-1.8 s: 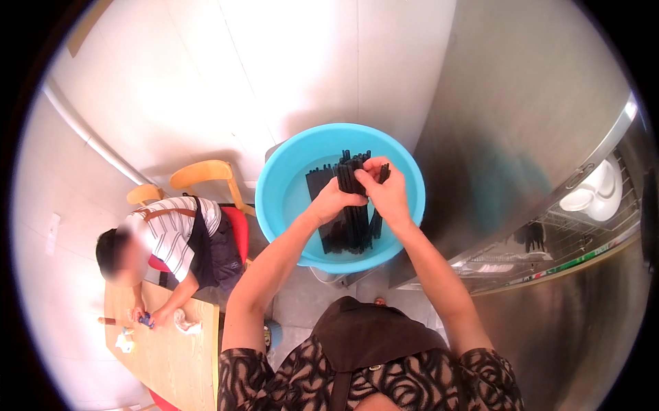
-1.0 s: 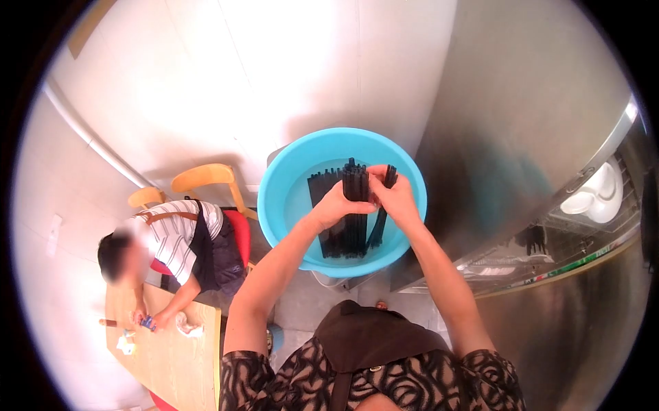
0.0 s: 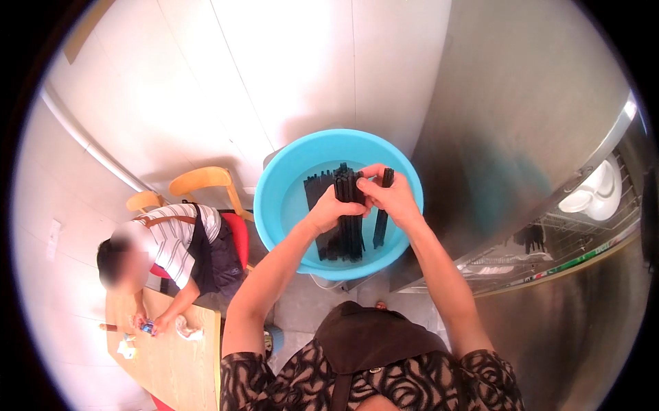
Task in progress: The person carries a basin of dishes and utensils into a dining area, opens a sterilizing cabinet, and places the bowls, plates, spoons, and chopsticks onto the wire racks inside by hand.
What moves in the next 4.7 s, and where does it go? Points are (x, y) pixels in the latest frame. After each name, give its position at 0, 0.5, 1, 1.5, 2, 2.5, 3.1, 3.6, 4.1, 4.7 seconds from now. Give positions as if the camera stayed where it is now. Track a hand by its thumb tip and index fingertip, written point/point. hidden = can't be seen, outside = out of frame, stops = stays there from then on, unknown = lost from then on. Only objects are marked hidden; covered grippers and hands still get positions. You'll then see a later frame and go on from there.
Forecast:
small bunch of black chopsticks: (383, 210) (383, 205) (380, 210) (376, 210) (375, 209) (375, 208) (380, 199) (361, 209) (374, 213) (369, 213)
left hand: (364, 212)/(368, 196) (360, 197)/(360, 182) (363, 198)/(368, 184) (364, 196)/(366, 181) (363, 198)/(366, 178) (363, 212)/(368, 198) (360, 215)/(371, 196) (355, 194)/(354, 181) (345, 202)/(356, 171) (347, 207)/(359, 187)
right hand: (361, 182)/(361, 178) (363, 174)/(366, 178) (376, 174)/(373, 171) (365, 182)/(369, 181) (367, 185)/(368, 179) (363, 174)/(355, 169) (355, 178)/(352, 177) (358, 164)/(360, 164) (367, 169)/(367, 171) (361, 174)/(356, 166)

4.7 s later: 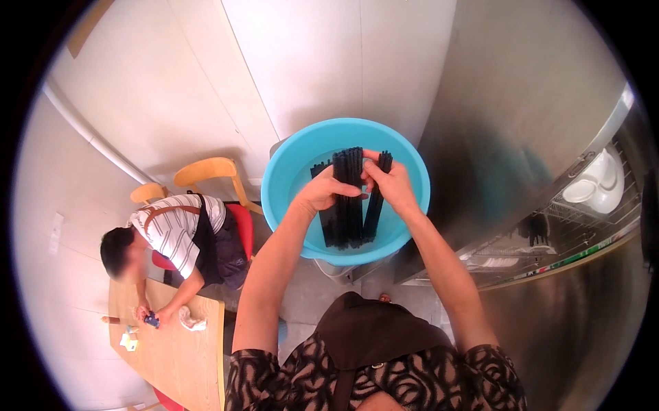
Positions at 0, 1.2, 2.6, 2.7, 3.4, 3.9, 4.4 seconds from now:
small bunch of black chopsticks: (376, 199) (390, 189) (352, 180) (349, 174) (382, 189) (534, 258) (536, 234)
large bundle of black chopsticks: (349, 197) (347, 221) stops
left hand: (355, 193)/(367, 173) (367, 196)/(361, 209) (349, 148)/(352, 154) (344, 145)/(346, 150) (408, 183)/(403, 177) (461, 232)/(471, 205) (319, 187)/(306, 171)
right hand: (368, 161)/(363, 153) (387, 157)/(391, 160) (379, 203)/(380, 195) (375, 207)/(374, 197) (410, 222)/(432, 181) (512, 276)/(528, 270) (512, 223)/(520, 217)

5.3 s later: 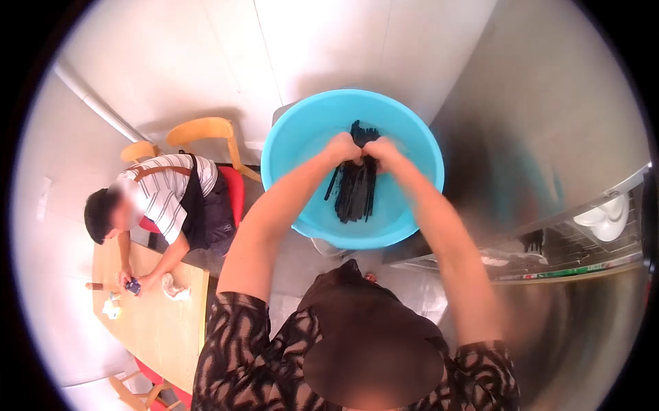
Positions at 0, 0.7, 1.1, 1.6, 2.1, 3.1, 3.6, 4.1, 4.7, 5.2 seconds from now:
large bundle of black chopsticks: (357, 177) (353, 168) (347, 169) (352, 165) (350, 171) (378, 186) (370, 189) stops
left hand: (360, 164)/(350, 154) (354, 157)/(346, 145) (358, 152)/(355, 147) (355, 147)/(342, 138) (351, 145)/(350, 142) (378, 180)/(383, 157) (380, 173)/(382, 151) (378, 173)/(378, 157) stops
right hand: (359, 150)/(364, 156) (357, 149)/(368, 146) (357, 144)/(358, 145) (357, 143)/(365, 135) (351, 138)/(349, 139) (370, 161)/(373, 138) (384, 158)/(383, 145) (377, 159)/(384, 150) (390, 152)/(389, 147) (379, 146)/(378, 135)

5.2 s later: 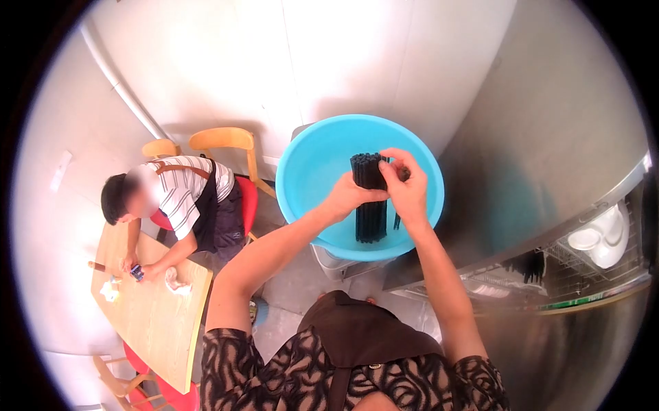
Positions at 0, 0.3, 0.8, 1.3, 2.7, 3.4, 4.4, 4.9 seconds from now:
small bunch of black chopsticks: (399, 195) (407, 191) (408, 188) (398, 192) (393, 183) (400, 189) (401, 187) (402, 194)
left hand: (385, 194)/(388, 178) (391, 192)/(388, 179) (380, 184)/(377, 173) (373, 195)/(380, 168) (373, 198)/(380, 174) (382, 191)/(386, 175) (377, 191)/(383, 173) (381, 181)/(380, 170)
right hand: (385, 166)/(385, 156) (384, 159)/(387, 155) (400, 148)/(403, 143) (388, 165)/(391, 161) (377, 171)/(383, 159) (381, 175)/(380, 168) (386, 166)/(388, 158) (388, 163)/(388, 160)

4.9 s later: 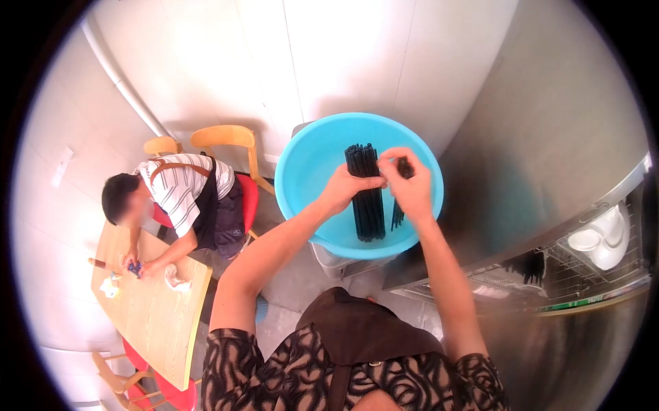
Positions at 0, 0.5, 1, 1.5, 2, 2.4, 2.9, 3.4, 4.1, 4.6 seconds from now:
small bunch of black chopsticks: (401, 193) (382, 180) (387, 185) (405, 191) (399, 190) (398, 190) (395, 191) (401, 194) (389, 192) (391, 191)
left hand: (380, 179)/(380, 169) (375, 184)/(378, 167) (372, 195)/(380, 171) (383, 186)/(384, 170) (378, 188)/(381, 172) (381, 180)/(380, 170) (379, 179)/(376, 171) (391, 187)/(390, 180) (371, 177)/(373, 171) (371, 184)/(376, 170)
right hand: (387, 161)/(387, 158) (363, 168)/(365, 155) (367, 171)/(366, 152) (402, 166)/(400, 166) (378, 161)/(379, 156) (380, 159)/(383, 157) (374, 164)/(380, 158) (384, 163)/(386, 160) (367, 166)/(374, 159) (370, 164)/(373, 161)

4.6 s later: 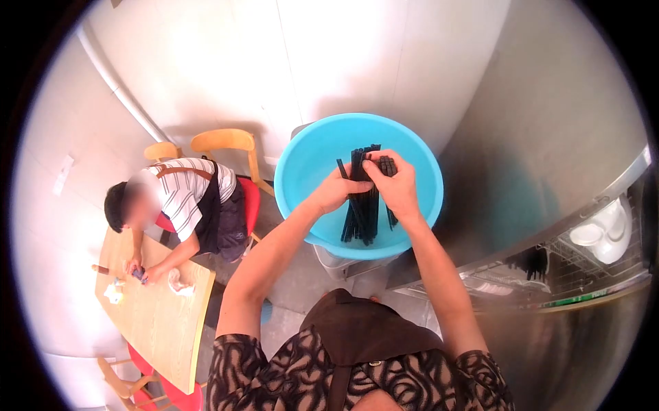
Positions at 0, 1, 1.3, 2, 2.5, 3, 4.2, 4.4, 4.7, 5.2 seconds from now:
large bundle of black chopsticks: (362, 195) (359, 196) (353, 195) (354, 195) (355, 195) (353, 194) stops
small bunch of black chopsticks: (390, 190) (393, 192) (397, 189) (394, 190) (391, 193) (396, 193) (428, 159) (430, 167) (386, 190) (383, 190)
left hand: (370, 184)/(374, 169) (382, 189)/(380, 172) (371, 180)/(370, 170) (373, 189)/(372, 168) (369, 179)/(369, 172) (370, 178)/(370, 171) (368, 178)/(362, 162) (363, 175)/(360, 162) (365, 176)/(365, 165) (364, 181)/(356, 175)
right hand: (368, 164)/(371, 161) (372, 163)/(374, 159) (388, 152)/(390, 152) (379, 157)/(382, 155) (373, 157)/(375, 155) (384, 157)/(383, 152) (465, 126)/(466, 124) (454, 130)/(457, 129) (366, 155)/(372, 152) (370, 157)/(369, 151)

